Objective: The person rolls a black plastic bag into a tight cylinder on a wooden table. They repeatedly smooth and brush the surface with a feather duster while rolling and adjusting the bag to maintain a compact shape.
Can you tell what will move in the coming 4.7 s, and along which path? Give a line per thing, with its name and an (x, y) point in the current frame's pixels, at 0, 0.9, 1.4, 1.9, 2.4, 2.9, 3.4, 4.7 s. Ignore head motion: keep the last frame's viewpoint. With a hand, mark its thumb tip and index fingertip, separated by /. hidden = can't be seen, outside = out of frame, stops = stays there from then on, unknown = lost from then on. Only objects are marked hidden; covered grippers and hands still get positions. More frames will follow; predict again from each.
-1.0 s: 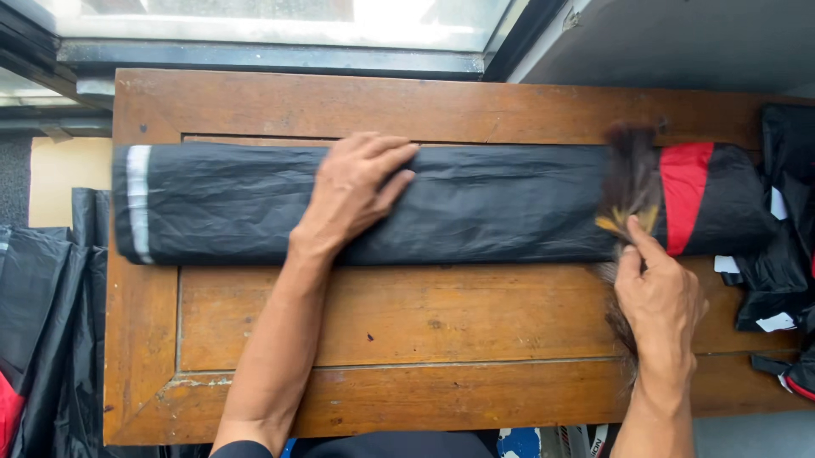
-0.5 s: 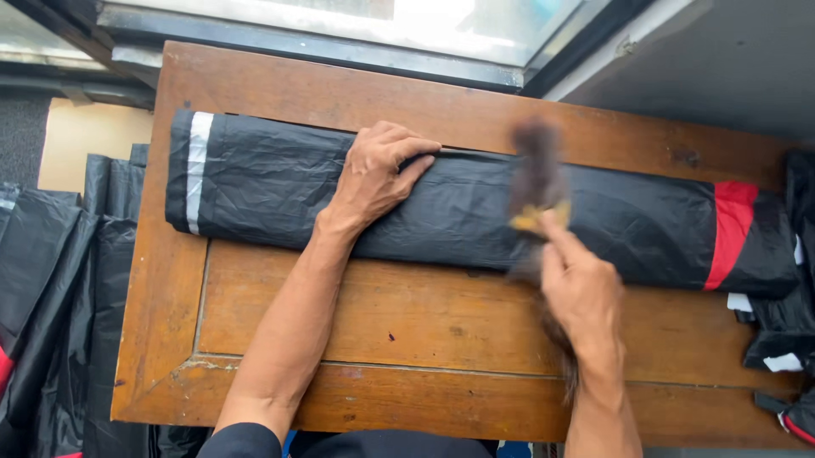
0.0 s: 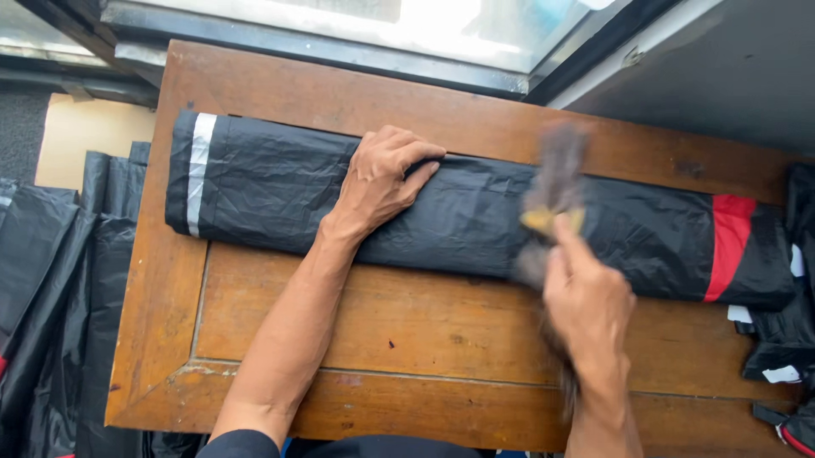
black plastic bag with silver and red stripes: (474, 214) (473, 222) (466, 219) (438, 215) (420, 212) (417, 214) (408, 225) (423, 227)
brown feather duster: (551, 229) (648, 269) (564, 252) (453, 230) (501, 201) (530, 204) (533, 201) (749, 311)
left hand: (436, 163)/(440, 154) (433, 165)/(437, 158) (432, 164)/(436, 157) (420, 162)/(423, 157) (406, 148)/(420, 142) (415, 160)/(417, 145) (248, 108)/(250, 101) (393, 240)/(389, 131)
right hand: (558, 255)/(558, 218) (650, 292)/(654, 266) (568, 281)/(562, 247) (446, 263)/(444, 223) (475, 227)/(487, 192) (503, 229)/(515, 197) (510, 224)/(529, 192) (718, 284)/(747, 262)

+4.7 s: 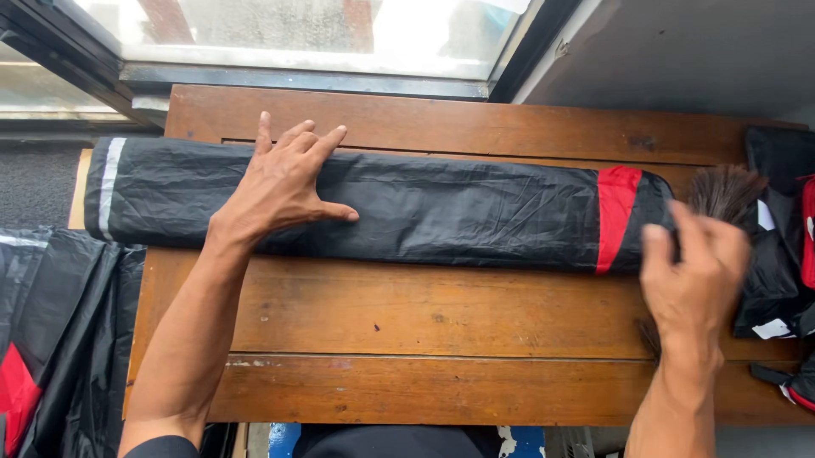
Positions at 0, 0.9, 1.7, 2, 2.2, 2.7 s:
black plastic bag with silver and red stripes: (382, 207) (388, 224) (374, 217) (376, 225) (378, 224) (388, 245)
left hand: (356, 221)/(342, 129) (341, 248)/(328, 180) (297, 277)/(308, 295) (331, 327)/(343, 266) (377, 318)/(368, 250) (446, 179)/(458, 167)
right hand: (656, 228)/(676, 203) (486, 237)/(505, 189) (530, 300)/(494, 287) (525, 317)/(480, 281) (527, 317)/(481, 280) (559, 328)/(570, 291)

